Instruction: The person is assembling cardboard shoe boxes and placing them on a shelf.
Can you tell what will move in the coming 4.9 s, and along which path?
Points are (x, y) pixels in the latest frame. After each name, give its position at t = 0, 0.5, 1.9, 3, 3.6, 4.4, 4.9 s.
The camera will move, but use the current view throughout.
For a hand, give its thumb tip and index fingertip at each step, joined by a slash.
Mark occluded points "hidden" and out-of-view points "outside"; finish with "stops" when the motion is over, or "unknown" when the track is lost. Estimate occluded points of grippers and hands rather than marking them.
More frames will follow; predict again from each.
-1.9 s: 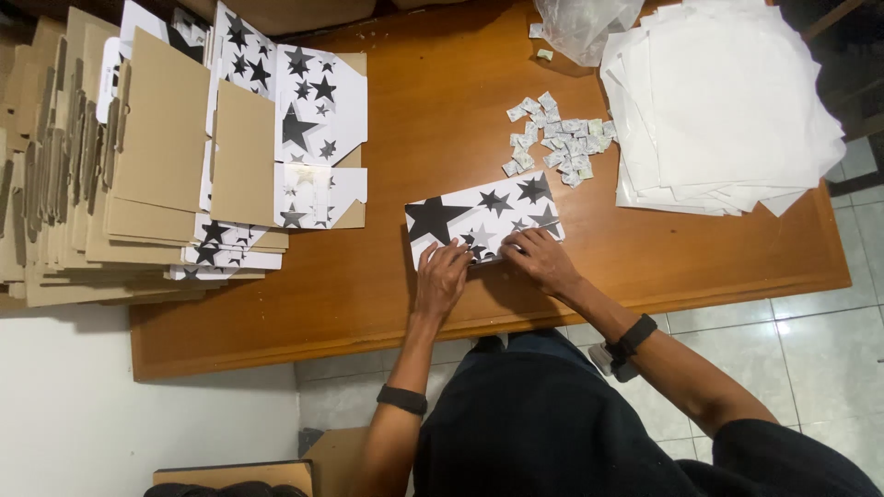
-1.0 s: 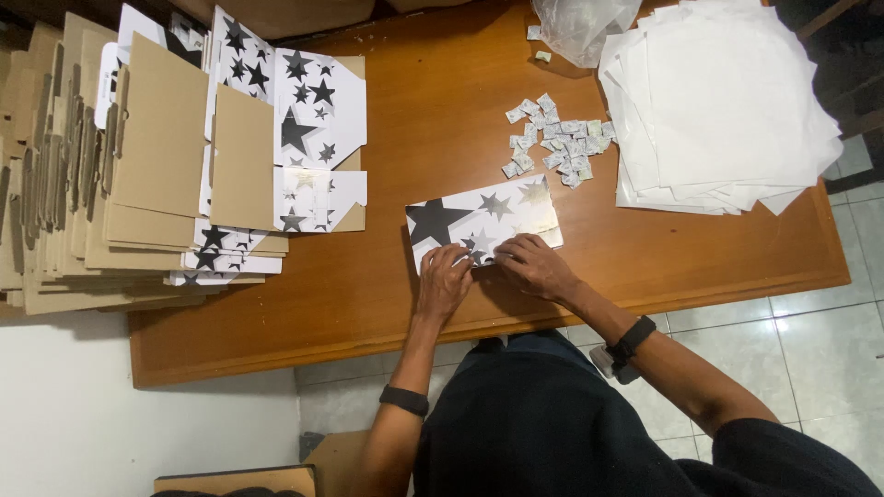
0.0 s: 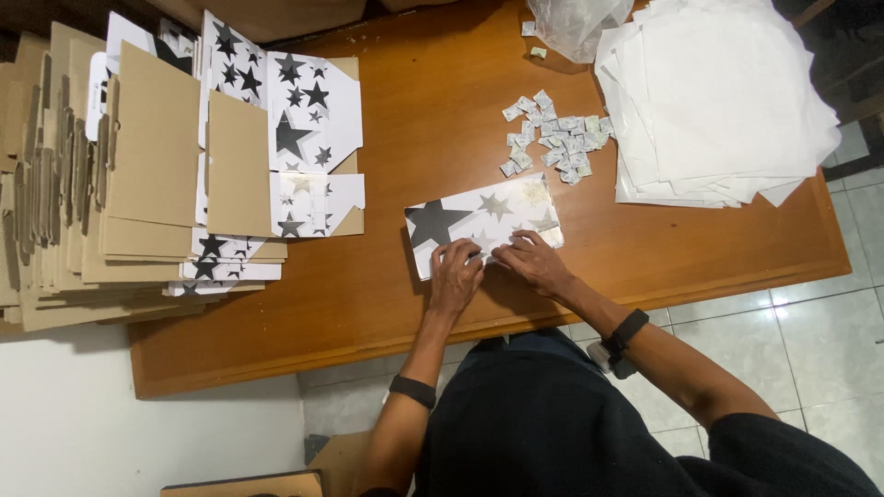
white shoe box with black stars: (483, 224) (491, 223) (469, 347) outside hidden hidden hidden
left hand: (479, 270)/(480, 264) (507, 279)/(491, 251) (535, 397)/(495, 404) outside unknown
right hand: (503, 265)/(495, 252) (549, 230)/(540, 196) (547, 337)/(515, 308) outside unknown

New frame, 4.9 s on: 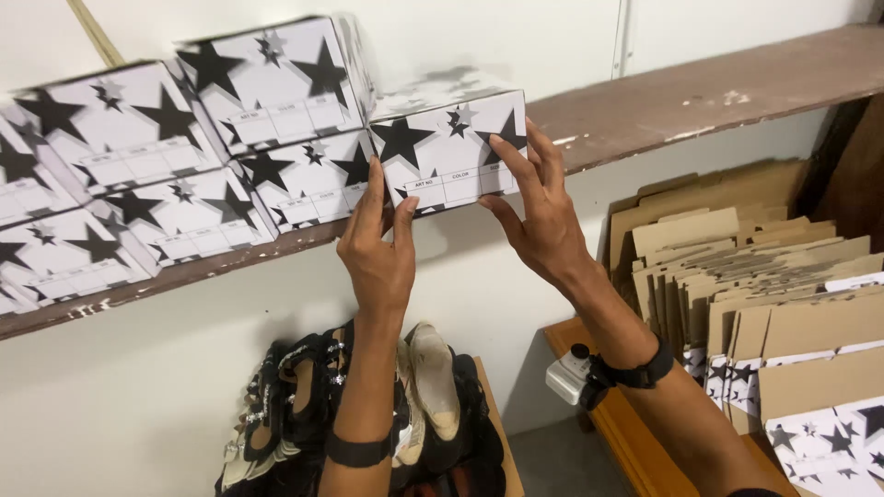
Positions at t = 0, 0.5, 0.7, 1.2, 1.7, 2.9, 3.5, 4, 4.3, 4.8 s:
white shoe box with black stars: (447, 141) (450, 152) (446, 145) (441, 148) (442, 211) hidden hidden hidden hidden hidden
fold-up star-printed cardboard shoe box: (829, 417) (829, 417) (829, 417) (829, 417) (829, 417) (829, 417) (880, 375) outside outside outside
left hand: (416, 200)/(381, 160) (458, 243)/(433, 203) (468, 238)/(444, 197) (463, 236)/(443, 199) (541, 406)/(530, 380) (818, 449)/(801, 429) (780, 424)/(768, 417) (841, 414)/(832, 422) outside outside
right hand: (480, 205)/(494, 141) (476, 243)/(491, 199) (472, 237)/(480, 197) (465, 249)/(478, 194) (589, 385)/(596, 335) outside (855, 434)/(876, 420) (875, 448)/outside outside outside

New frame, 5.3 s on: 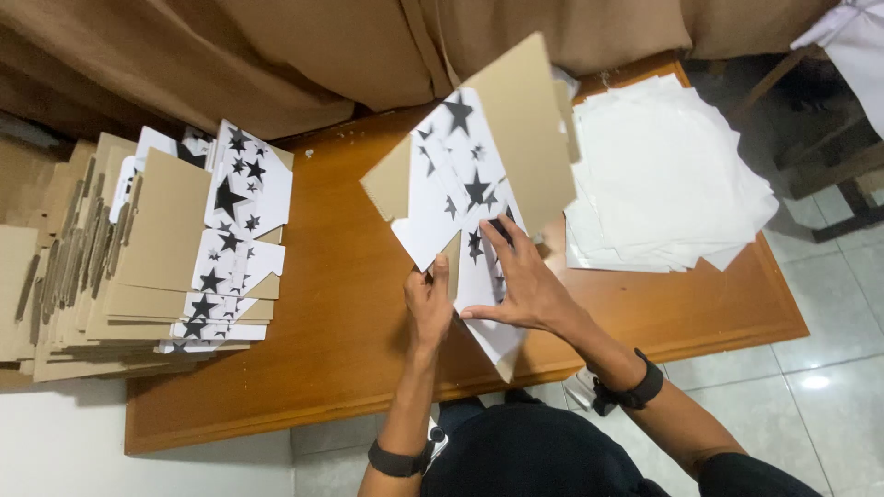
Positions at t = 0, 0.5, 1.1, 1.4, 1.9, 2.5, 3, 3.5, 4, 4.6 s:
fold-up star-printed cardboard shoe box: (472, 193) (431, 212) (440, 252) (428, 261) (427, 270) (420, 263) (420, 267) stops
left hand: (443, 258)/(446, 268) (416, 243)/(418, 239) (375, 269)/(378, 264) (376, 273)/(375, 256) (399, 284)/(380, 254) (410, 277)/(365, 248) (413, 283)/(385, 253) (417, 282)/(399, 254) (425, 288)/(405, 256) (408, 266)/(386, 240)
right hand: (465, 319)/(485, 224) (490, 290)/(494, 280) (497, 199)/(500, 205) (465, 218)/(474, 223) (441, 238)/(450, 242) (424, 293)/(443, 231) (423, 311)/(438, 245) (426, 335)/(422, 270) (431, 326)/(429, 272) (437, 263)/(436, 225)

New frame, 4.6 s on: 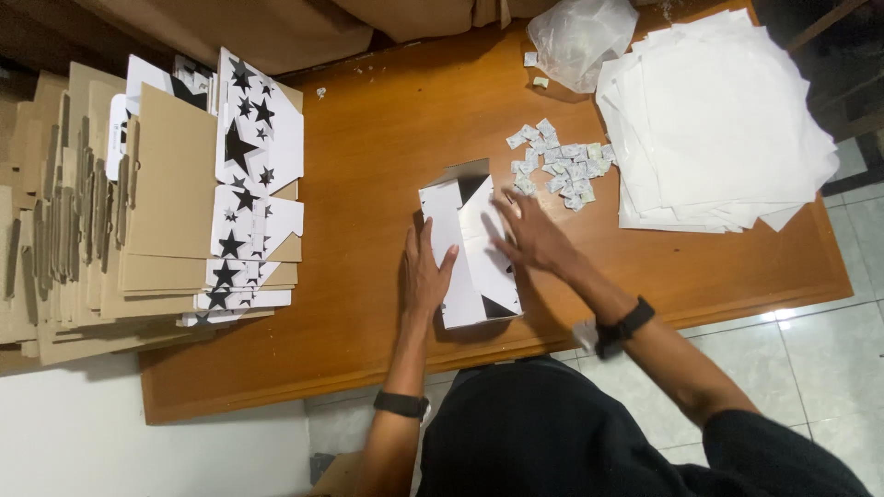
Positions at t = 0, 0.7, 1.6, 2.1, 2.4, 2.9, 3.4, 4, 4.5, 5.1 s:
left hand: (457, 249)/(429, 217) (463, 243)/(437, 217) (461, 237)/(440, 215) (454, 252)/(428, 227) (473, 281)/(435, 244) (471, 279)/(436, 244) (473, 280)/(438, 246) (470, 273)/(438, 243) (447, 209)/(420, 180) (421, 212)/(399, 187)
right hand: (492, 247)/(492, 203) (472, 204)/(447, 197) (485, 230)/(470, 208) (482, 279)/(473, 267) (474, 310)/(478, 303) (482, 285)/(489, 282) (479, 286)/(482, 276) (494, 276)/(507, 270) (512, 276)/(531, 268) (513, 288)/(513, 266)

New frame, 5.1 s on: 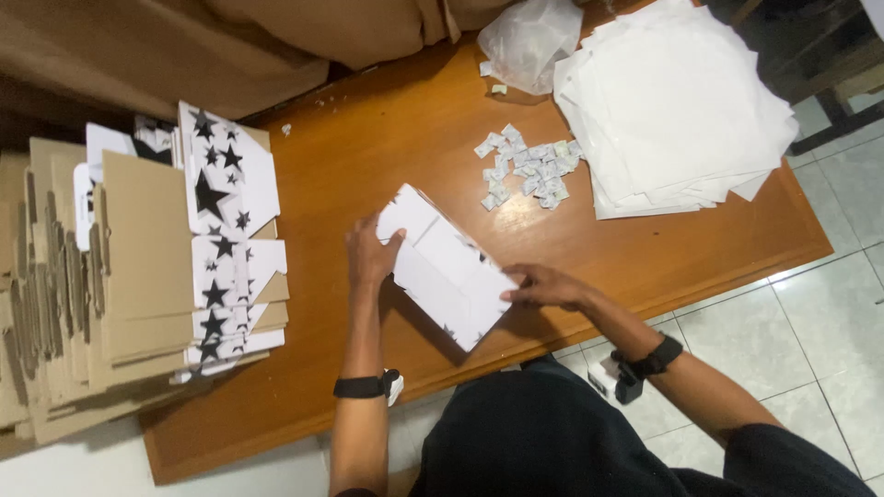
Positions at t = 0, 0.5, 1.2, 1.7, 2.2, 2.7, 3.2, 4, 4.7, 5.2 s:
fold-up star-printed cardboard shoe box: (445, 268) (415, 209) (464, 255) (474, 268) (471, 267) (467, 268) (466, 256) (466, 254) (459, 253) (459, 251)
left hand: (404, 235)/(380, 213) (348, 273)/(333, 273) (422, 311)/(402, 295) (439, 330)/(398, 296) (388, 301)/(376, 271) (385, 281)/(387, 262) (389, 245)/(386, 247) (382, 264)/(382, 262) (438, 323)/(414, 298) (431, 313)/(411, 299)
right hand: (504, 299)/(503, 275) (487, 240)/(492, 198) (525, 274)/(542, 249) (530, 293)/(547, 240) (547, 256)/(532, 221) (529, 228)/(519, 213) (518, 200)/(530, 185) (534, 223)/(535, 203) (521, 292)/(529, 242) (520, 281)/(532, 239)

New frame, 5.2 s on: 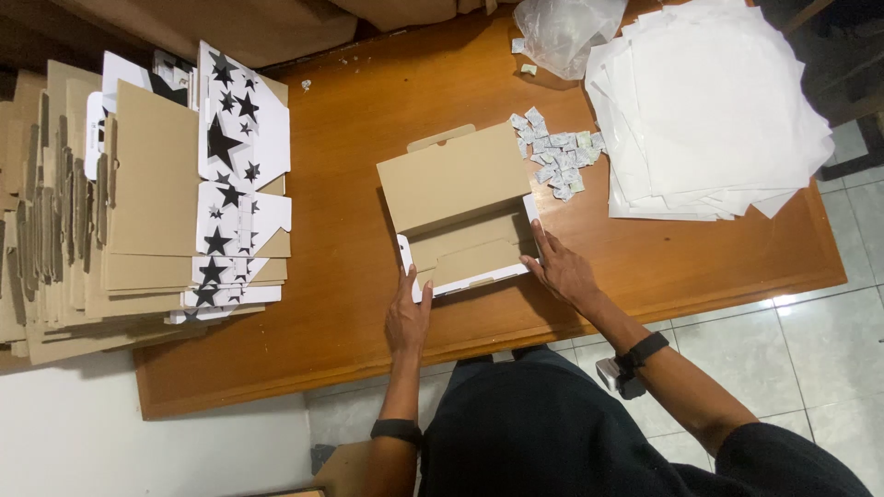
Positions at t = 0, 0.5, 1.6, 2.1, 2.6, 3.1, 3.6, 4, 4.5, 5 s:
white tissue paper sheet: hidden hidden (677, 105) (677, 105) (681, 115) (674, 119) (670, 131) (655, 145) (612, 230) (525, 276)
left hand: (429, 283)/(410, 268) (429, 290)/(411, 273) (663, 199)/(633, 160) (737, 123)/(694, 108) (708, 119)/(676, 112) (708, 126)/(683, 104) (759, 84)/(745, 74) (734, 164)/(706, 142) (506, 263)/(561, 227) (457, 346)/(453, 328)
right hand: (522, 260)/(538, 219) (527, 261)/(542, 220) (741, 212)/(768, 191) (834, 121)/(843, 105) (813, 102)/(832, 83) (808, 111)/(823, 90) (822, 122)/(800, 166) (816, 159)/(792, 153) (769, 262)/(730, 231) (635, 271)/(623, 263)

